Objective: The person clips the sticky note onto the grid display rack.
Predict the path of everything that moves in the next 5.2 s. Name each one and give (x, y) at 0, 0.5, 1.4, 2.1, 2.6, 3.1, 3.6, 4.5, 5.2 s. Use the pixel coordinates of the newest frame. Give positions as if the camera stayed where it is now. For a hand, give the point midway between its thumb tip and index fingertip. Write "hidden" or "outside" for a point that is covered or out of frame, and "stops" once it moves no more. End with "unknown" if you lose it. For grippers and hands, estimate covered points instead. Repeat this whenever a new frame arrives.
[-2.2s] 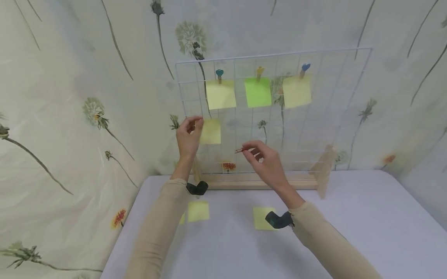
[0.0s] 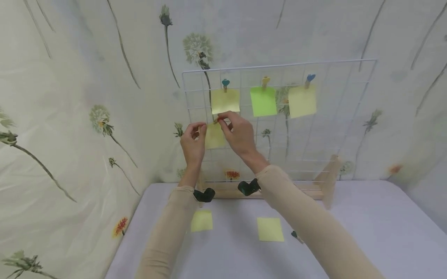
wooden clip with red heart: (218, 119) (214, 120) (211, 120) stops
left hand: (213, 125) (215, 124) (215, 125) (215, 124) (216, 124) (215, 124) (215, 124) (213, 125) (209, 139)
right hand: (226, 120) (224, 119) (223, 118) (222, 118) (221, 119) (220, 119) (236, 135) (268, 182) (285, 199)

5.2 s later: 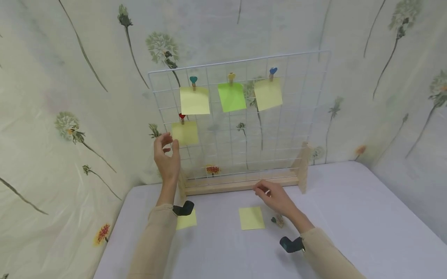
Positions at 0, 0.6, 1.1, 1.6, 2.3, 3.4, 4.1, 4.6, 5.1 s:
left hand: (184, 137) (189, 164) (192, 174) (191, 193) (192, 206) stops
right hand: (262, 188) (271, 198) (274, 203) (282, 208) (290, 214) (298, 219) (295, 212) (288, 211) (285, 211)

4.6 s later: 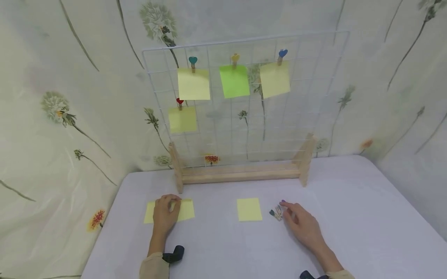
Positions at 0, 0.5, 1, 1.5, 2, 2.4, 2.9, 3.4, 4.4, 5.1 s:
yellow sticky note: (184, 209) (184, 209) (184, 209) (184, 209) (192, 202) (201, 189) (214, 176) (220, 164) (227, 148) (230, 142)
wooden clip with teal heart: (280, 211) (279, 210) (281, 212) (281, 212) (285, 210) (284, 209) (283, 208) (282, 202) (276, 178) (272, 166)
left hand: (190, 199) (190, 199) (190, 199) (189, 197) (194, 189) (204, 176) (216, 163) (220, 153) (228, 136) (232, 130)
right hand: (288, 206) (285, 205) (287, 206) (288, 206) (294, 202) (293, 202) (294, 201) (292, 197) (284, 175) (279, 164)

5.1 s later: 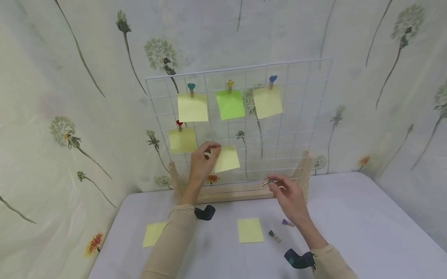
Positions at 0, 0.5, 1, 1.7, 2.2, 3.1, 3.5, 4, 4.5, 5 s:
yellow sticky note: (226, 159) (237, 158) (251, 158) (262, 153) (264, 149) (265, 147) stops
wooden clip with teal heart: (269, 182) (274, 178) (282, 173) (280, 154) (279, 144) (272, 132) (268, 131) stops
left hand: (229, 147) (240, 147) (253, 146) (264, 141) (266, 137) (267, 135) stops
right hand: (275, 180) (282, 176) (290, 171) (289, 152) (288, 143) (282, 130) (279, 129) (276, 126) stops

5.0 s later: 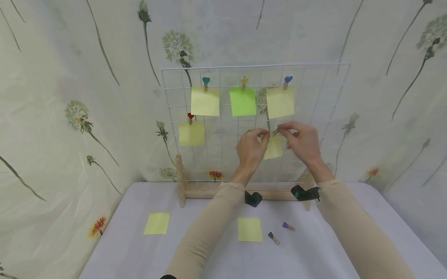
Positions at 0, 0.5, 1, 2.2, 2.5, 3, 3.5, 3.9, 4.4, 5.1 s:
left hand: (275, 133) (275, 133) (275, 134) (276, 135) (276, 135) (274, 136) (272, 137) (270, 139) (264, 158) (258, 183)
right hand: (286, 129) (284, 130) (283, 129) (282, 130) (281, 130) (283, 132) (284, 132) (288, 137) (293, 161) (291, 189)

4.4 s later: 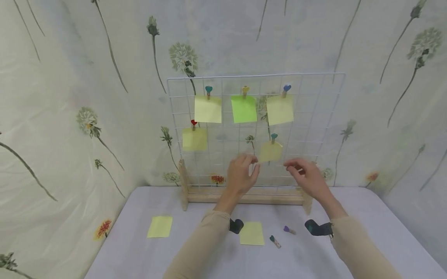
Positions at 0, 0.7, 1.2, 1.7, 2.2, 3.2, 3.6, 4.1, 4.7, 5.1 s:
left hand: (265, 161) (259, 186) (252, 197) (242, 202) (222, 211) (181, 210) (172, 212) (173, 216) stops
right hand: (293, 165) (291, 192) (290, 204) (294, 215) (299, 225) (304, 234) stops

